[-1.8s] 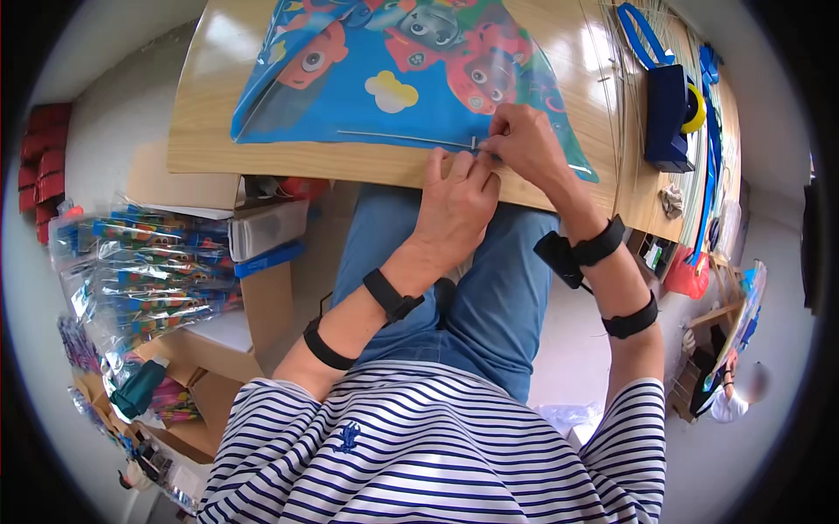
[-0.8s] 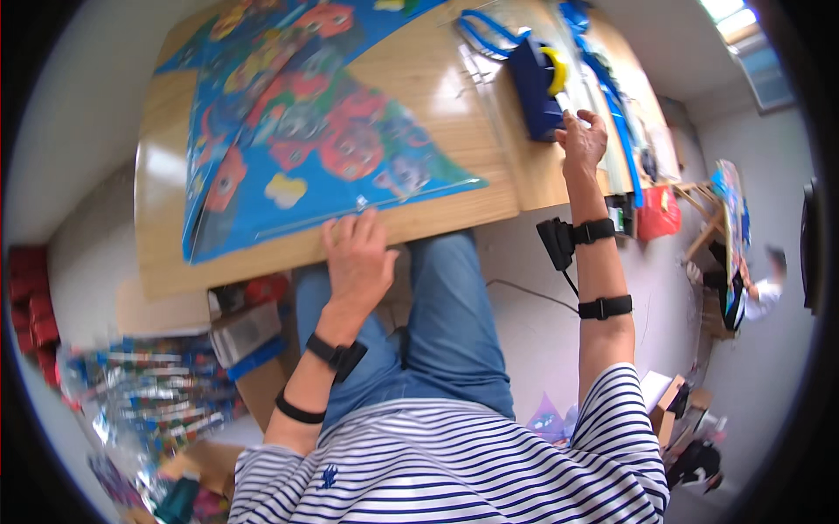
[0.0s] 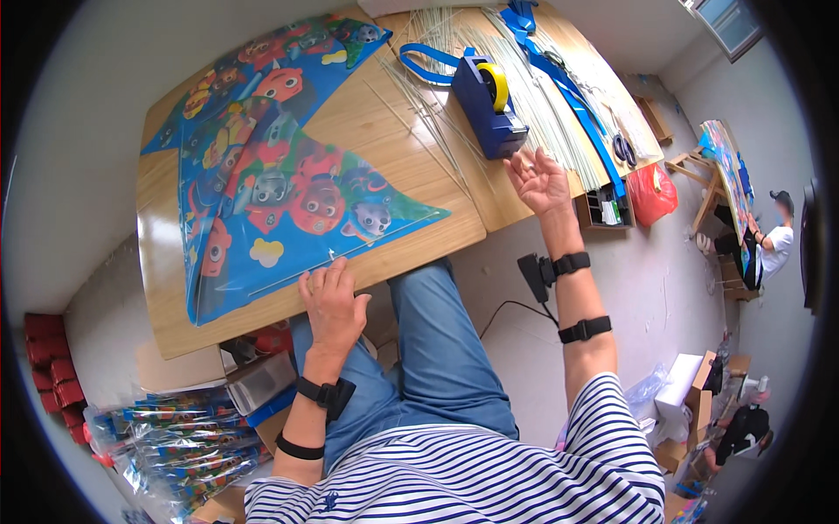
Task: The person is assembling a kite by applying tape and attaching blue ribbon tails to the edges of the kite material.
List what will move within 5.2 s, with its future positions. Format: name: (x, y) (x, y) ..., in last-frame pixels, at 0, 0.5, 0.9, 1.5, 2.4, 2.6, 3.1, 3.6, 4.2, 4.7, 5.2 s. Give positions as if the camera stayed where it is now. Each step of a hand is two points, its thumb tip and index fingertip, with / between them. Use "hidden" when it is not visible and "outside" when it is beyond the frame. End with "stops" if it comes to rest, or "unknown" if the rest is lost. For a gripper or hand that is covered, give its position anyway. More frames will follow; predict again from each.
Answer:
left hand: (364, 298)/(351, 285) (367, 305)/(353, 288) (374, 310)/(361, 290) (360, 318)/(343, 308) (361, 306)/(346, 297) (361, 304)/(347, 291) (358, 299)/(346, 287) (362, 297)/(349, 281) (363, 299)/(350, 281) (363, 301)/(350, 283) (347, 323)/(332, 308)
right hand: (538, 147)/(525, 152) (521, 143)/(522, 149) (425, 176)/(425, 176) (336, 243)/(336, 243) (335, 238)/(334, 241) (338, 238)/(336, 241) (336, 241)/(335, 241) (334, 237)/(332, 232) (340, 249)/(351, 237) (339, 248)/(345, 240) (345, 249)/(345, 241)

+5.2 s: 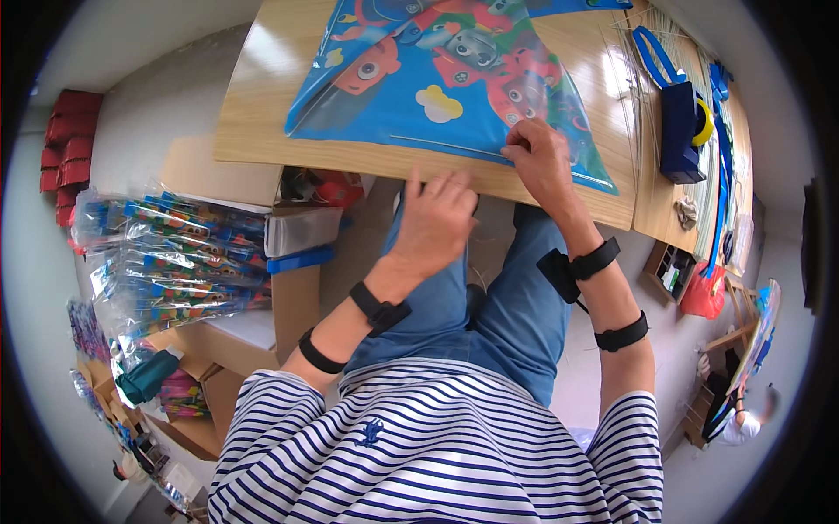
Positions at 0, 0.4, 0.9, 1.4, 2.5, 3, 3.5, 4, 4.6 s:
left hand: (471, 223)/(469, 200) (381, 127)/(373, 125) (391, 133)/(382, 131) (458, 198)/(460, 171) (420, 190)/(400, 153) (389, 135)/(390, 130) (396, 135)/(397, 132) (455, 201)/(463, 169) (481, 222)/(488, 174)
right hand: (508, 151)/(515, 145) (435, 134)/(436, 129) (494, 151)/(491, 149) (519, 209)/(531, 160) (517, 227)/(524, 163) (520, 226)/(525, 163) (553, 220)/(582, 176) (565, 211)/(596, 180) (523, 210)/(548, 166)

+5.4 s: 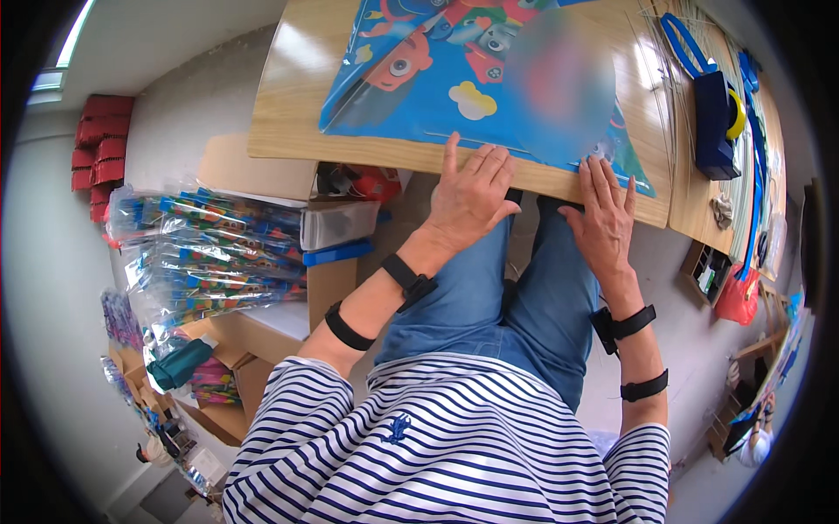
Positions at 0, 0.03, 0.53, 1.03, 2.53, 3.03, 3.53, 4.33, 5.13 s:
long strip of clear tape: hidden hidden hidden hidden (708, 195) (713, 195) (698, 210) (715, 239) (536, 155)
left hand: (513, 209)/(511, 160) (513, 209)/(511, 160) (485, 201)/(471, 149) (453, 181)/(430, 134) (704, 183)/(701, 180) (699, 157)/(699, 155) (710, 158)/(707, 157) (737, 204)/(736, 198) (471, 123)/(514, 131)
right hand: (567, 210)/(586, 163) (568, 210)/(586, 163) (572, 210)/(586, 163) (585, 201)/(598, 162) (706, 219)/(705, 217) (721, 241)/(729, 228) (690, 233)/(693, 233) (701, 259)/(705, 257) (596, 177)/(578, 172)

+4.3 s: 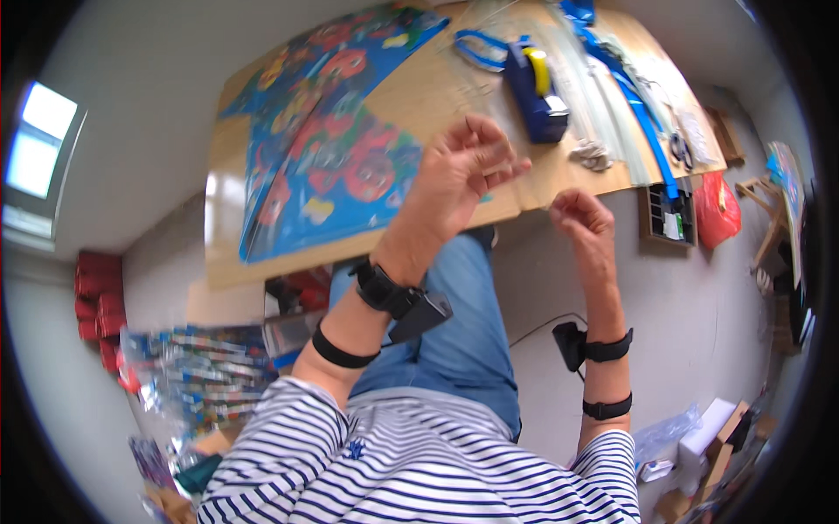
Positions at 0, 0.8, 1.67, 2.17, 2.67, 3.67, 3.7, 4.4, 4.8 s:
long strip of clear tape: (531, 187) (308, 228) (303, 218) (297, 222) (298, 223) (339, 231) (339, 231) stops
left hand: (499, 143)/(494, 139) (286, 227)/(319, 218) (278, 221)/(283, 218) (271, 228)/(268, 221) (271, 226)/(266, 224) (306, 238)/(301, 236) (306, 239)/(301, 236) (307, 243)/(301, 239) (295, 245)/(289, 242)
right hand: (555, 215)/(557, 209) (304, 225)/(310, 227) (313, 213)/(317, 214) (323, 219)/(329, 216) (328, 216)/(333, 214) (380, 216)/(376, 214) stops

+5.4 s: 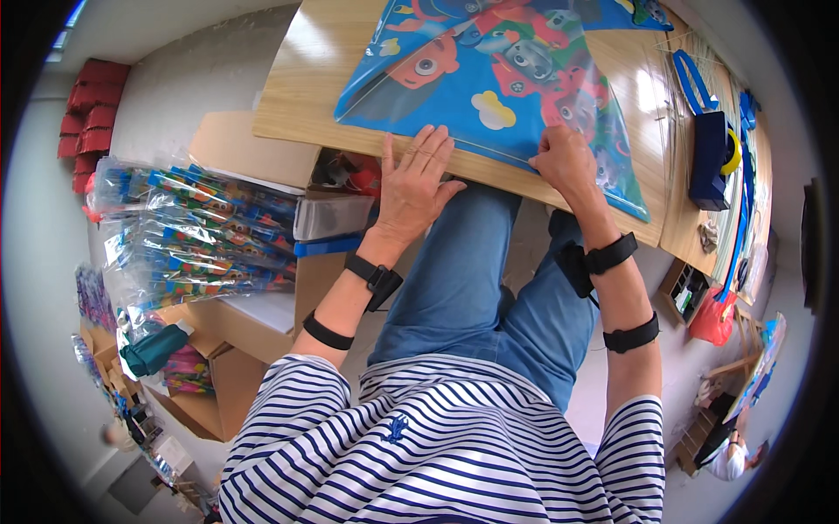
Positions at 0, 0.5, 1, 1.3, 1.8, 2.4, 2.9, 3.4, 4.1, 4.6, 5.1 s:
blue cartoon-print kite: (503, 81) (503, 81) (503, 81) (503, 81) (503, 81) (507, 99) outside outside (491, 65) (494, 70) (508, 43)
blue ribbon tail: (694, 83) (694, 83) (694, 83) (694, 83) (694, 83) (694, 83) (694, 83) (694, 83) (693, 76) (721, 65) (701, 168)
left hand: (459, 185)/(451, 142) (419, 135)/(423, 129) (428, 130)/(428, 125) (425, 128)/(422, 123) (467, 181)/(487, 151) (343, 180)/(323, 132) (434, 85)/(402, 21) outside outside (432, 117)/(464, 54) (544, 165)/(559, 107)
right hand: (544, 155)/(548, 152) (458, 133)/(453, 128) (484, 146)/(481, 139) (538, 162)/(537, 160) (483, 200)/(504, 149) (555, 202)/(560, 203) (749, 88)/(738, 73) (651, 56)/(651, 59) (663, 86)/(671, 87) (720, 52)/(714, 47) (699, 175)/(695, 147)

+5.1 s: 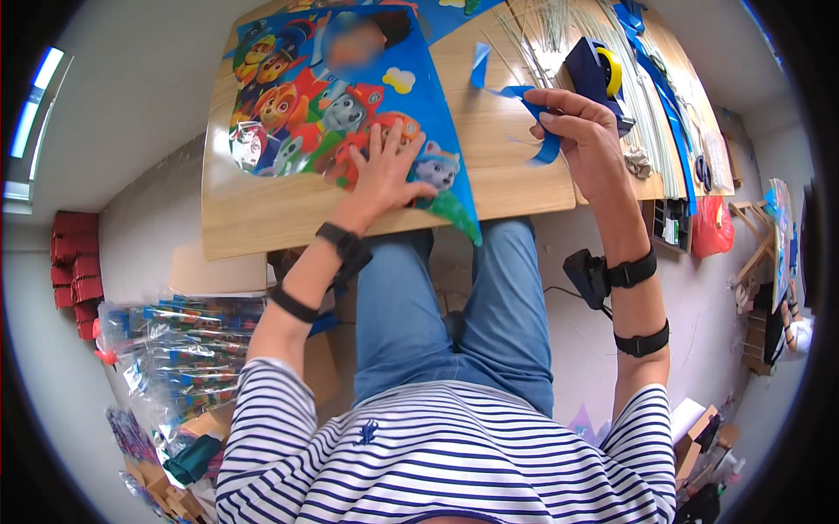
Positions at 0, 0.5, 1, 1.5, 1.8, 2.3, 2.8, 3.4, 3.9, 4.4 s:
blue cartoon-print kite: (351, 107) (354, 90) stops
blue ribbon tail: (535, 111) (495, 237) (460, 272) (471, 236) (462, 225) (462, 220) (479, 216) (501, 171) (466, 182) (485, 215)
left hand: (429, 193)/(420, 136) (473, 207)/(493, 230) (467, 237)/(474, 237) (468, 261)/(475, 259) (452, 249)/(457, 226) (459, 199)/(449, 185) (438, 168)/(425, 162) (431, 169)/(432, 143) (282, 65)/(278, 47) (475, 229)/(476, 198)
right hand: (547, 118)/(531, 95) (501, 257)/(490, 226) (489, 242)/(485, 255) (478, 208)/(466, 211) (463, 239)/(457, 248) (470, 237)/(468, 248) (507, 220)/(498, 229) (518, 183)/(510, 188) (485, 215)/(481, 218) (490, 236)/(485, 239)

